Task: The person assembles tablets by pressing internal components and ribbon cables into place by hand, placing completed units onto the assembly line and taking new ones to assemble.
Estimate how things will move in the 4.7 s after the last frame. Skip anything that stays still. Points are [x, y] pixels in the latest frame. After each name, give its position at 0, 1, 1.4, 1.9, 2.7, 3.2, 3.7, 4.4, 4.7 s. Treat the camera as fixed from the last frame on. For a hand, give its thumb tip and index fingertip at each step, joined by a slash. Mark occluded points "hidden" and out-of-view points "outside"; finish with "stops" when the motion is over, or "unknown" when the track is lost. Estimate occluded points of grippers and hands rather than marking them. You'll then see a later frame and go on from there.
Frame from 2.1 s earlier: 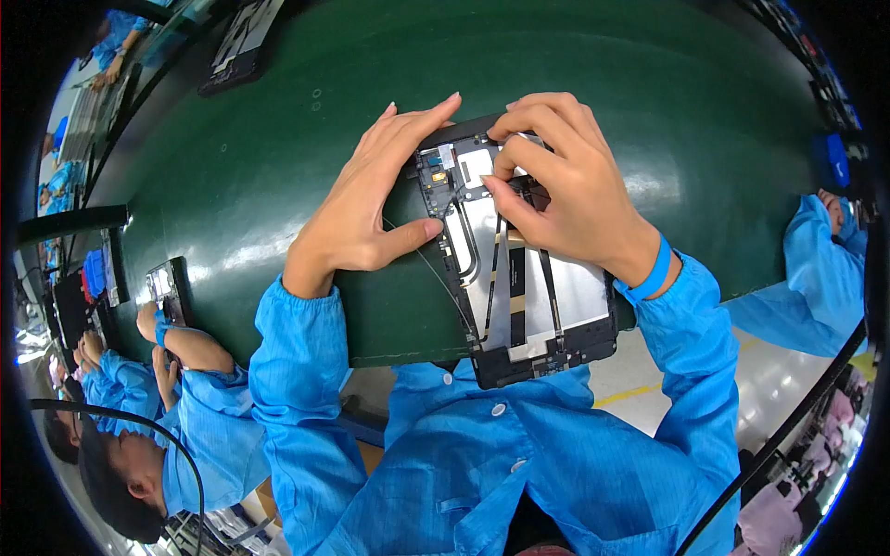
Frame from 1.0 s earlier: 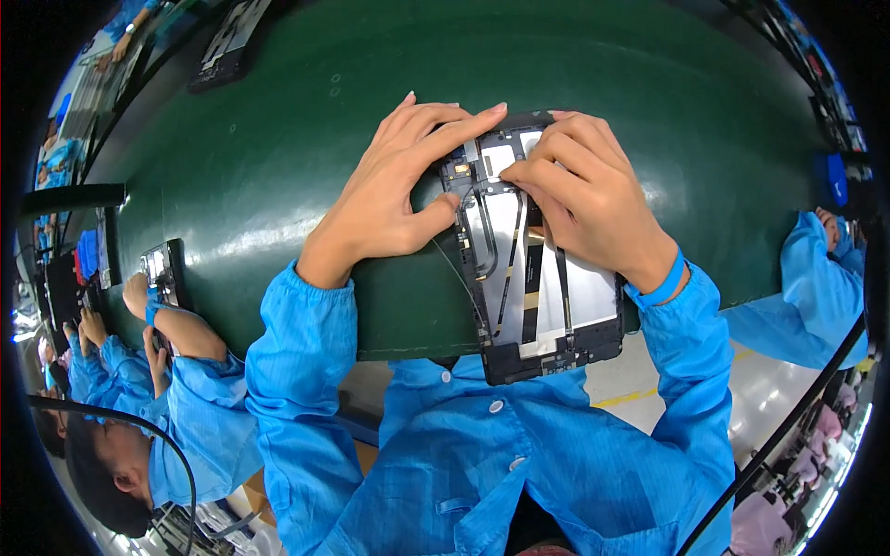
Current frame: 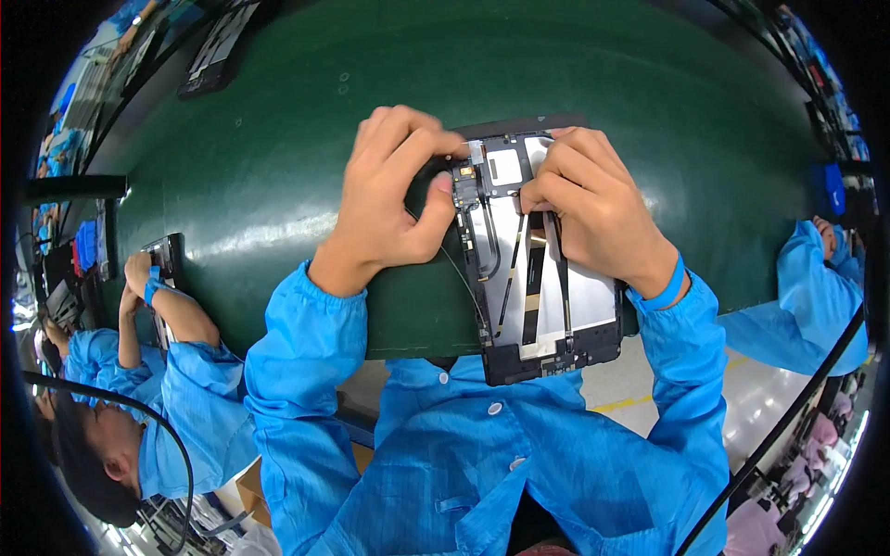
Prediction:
open tablet with exposed ribbon cables: [535, 250] [527, 231] [526, 235] [527, 235] [528, 236] [537, 242] stops
left hand: [443, 194]/[471, 144] [474, 254]/[466, 209] [467, 257]/[467, 213] [460, 260]/[468, 210] [441, 259]/[474, 221] [464, 233]/[501, 212] [489, 228]/[558, 245] [474, 228]/[486, 226] [464, 213]/[495, 215]
right hand: [540, 207]/[540, 201] [538, 218]/[526, 216] [537, 223]/[528, 219] [533, 213]/[523, 204] [542, 217]/[538, 209] [576, 178]/[573, 174] [594, 174]/[584, 164] [596, 183]/[592, 169] [595, 181]/[594, 170]

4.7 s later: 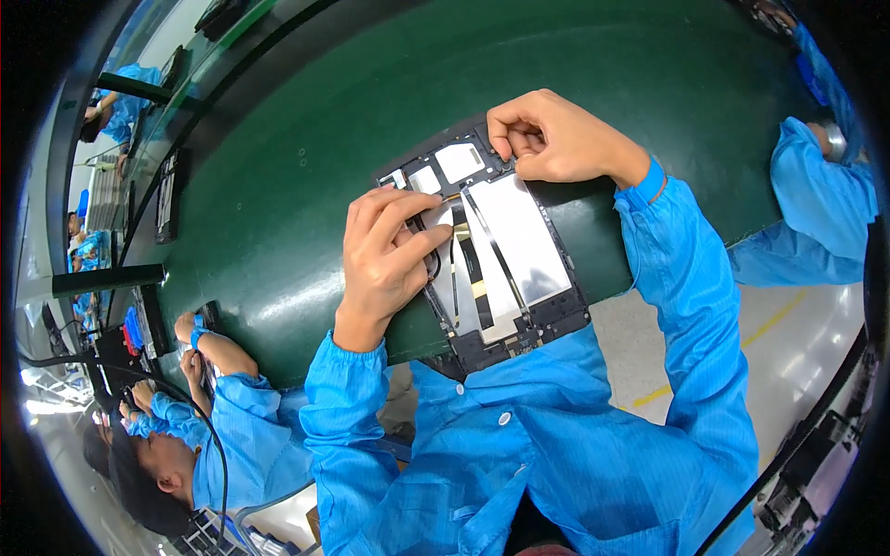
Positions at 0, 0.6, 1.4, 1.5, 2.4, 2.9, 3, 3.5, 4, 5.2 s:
left hand: [416, 235]/[438, 229] [422, 232]/[432, 238] [462, 215]/[486, 188] [463, 215]/[487, 188] [471, 220]/[494, 186] [517, 239]/[500, 194] [518, 238]/[499, 195] [509, 254]/[501, 205] [507, 257]/[510, 208] [524, 248]/[513, 215]

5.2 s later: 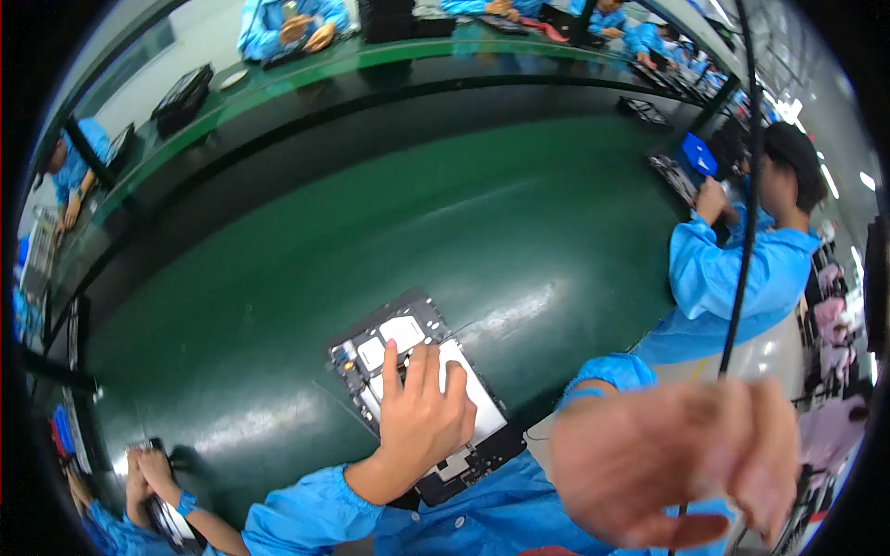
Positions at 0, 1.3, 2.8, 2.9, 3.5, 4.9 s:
left hand: [460, 397]/[448, 371] [454, 392]/[429, 339] [451, 392]/[430, 351] [450, 391]/[430, 350] [447, 388]/[431, 348] [428, 378]/[431, 347]
right hand: [747, 521]/[757, 518] [461, 306]/[472, 297] [405, 339]/[407, 325] [405, 338]/[407, 325] [400, 336]/[404, 324] [411, 312]/[391, 297]

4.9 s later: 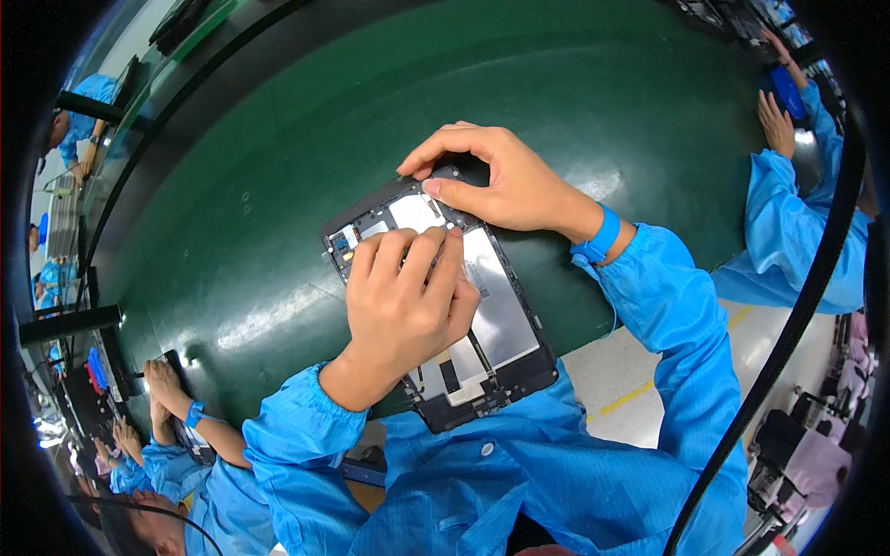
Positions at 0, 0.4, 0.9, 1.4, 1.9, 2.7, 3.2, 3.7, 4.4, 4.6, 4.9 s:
open tablet with exposed ribbon cables: [439, 299] [441, 299] [449, 300] [447, 301] [449, 298] [449, 298] [444, 299] [433, 326] [442, 313] stops
left hand: [449, 274]/[455, 237] [447, 267]/[459, 235] [412, 262]/[424, 229] [335, 299]/[328, 266] [351, 291]/[331, 250] [351, 279]/[310, 227] [354, 275]/[304, 220] [351, 330]/[254, 316] [396, 388]/[407, 370] [398, 381]/[404, 366] [388, 359]/[390, 344]
right hand: [433, 191]/[408, 171] [433, 191]/[409, 170] [440, 179]/[417, 157] [442, 173]/[419, 153] [443, 160]/[420, 129] [441, 160]/[420, 114] [445, 167]/[421, 121] [382, 345]/[387, 350] [372, 302]/[380, 313] [371, 302]/[377, 312] [371, 305]/[370, 305]

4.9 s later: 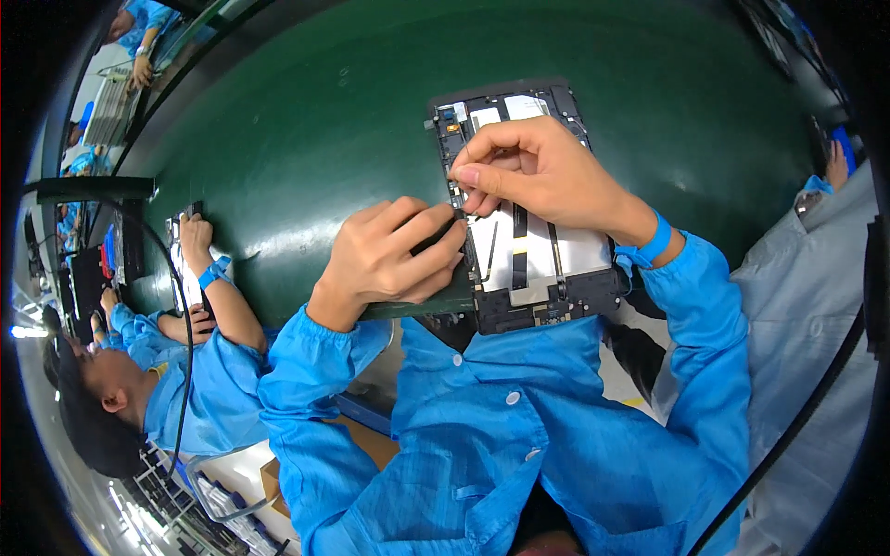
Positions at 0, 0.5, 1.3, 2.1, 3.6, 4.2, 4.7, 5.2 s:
left hand: [448, 254]/[460, 231] [448, 247]/[461, 227] [446, 240]/[461, 219] [449, 235]/[463, 212] [451, 194]/[454, 176] [442, 171]/[453, 159] [445, 176]/[458, 161] [456, 197]/[470, 180]
right hand: [461, 175]/[454, 183] [462, 179]/[451, 177] [472, 161]/[464, 149] [471, 161]/[461, 148] [467, 143]/[462, 128] [475, 137]/[468, 119] [476, 136]/[466, 109] [503, 96]/[488, 73]

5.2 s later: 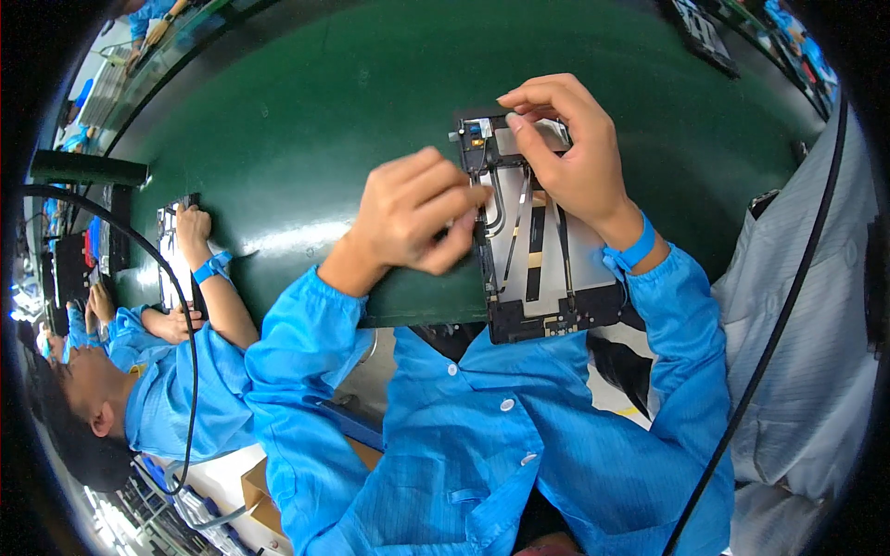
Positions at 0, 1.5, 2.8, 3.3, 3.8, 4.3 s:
open tablet with exposed ribbon cables: [538, 227] [410, 0] [297, 34] [255, 47] stops
open tablet with exposed ribbon cables: [702, 38] [668, 18] [632, 5] [505, 74] [441, 167] [451, 165]
left hand: [467, 211]/[483, 195] [412, 51]/outside [355, 47]/[340, 17] [384, 80]/[385, 45] [400, 77]/[409, 59] [407, 102]/[416, 55]
right hand: [517, 122]/[507, 100] [658, 34]/[682, 44] [659, 28]/[651, 33] [555, 114]/[557, 133] [483, 304]/[436, 294] [512, 56]/[499, 48]

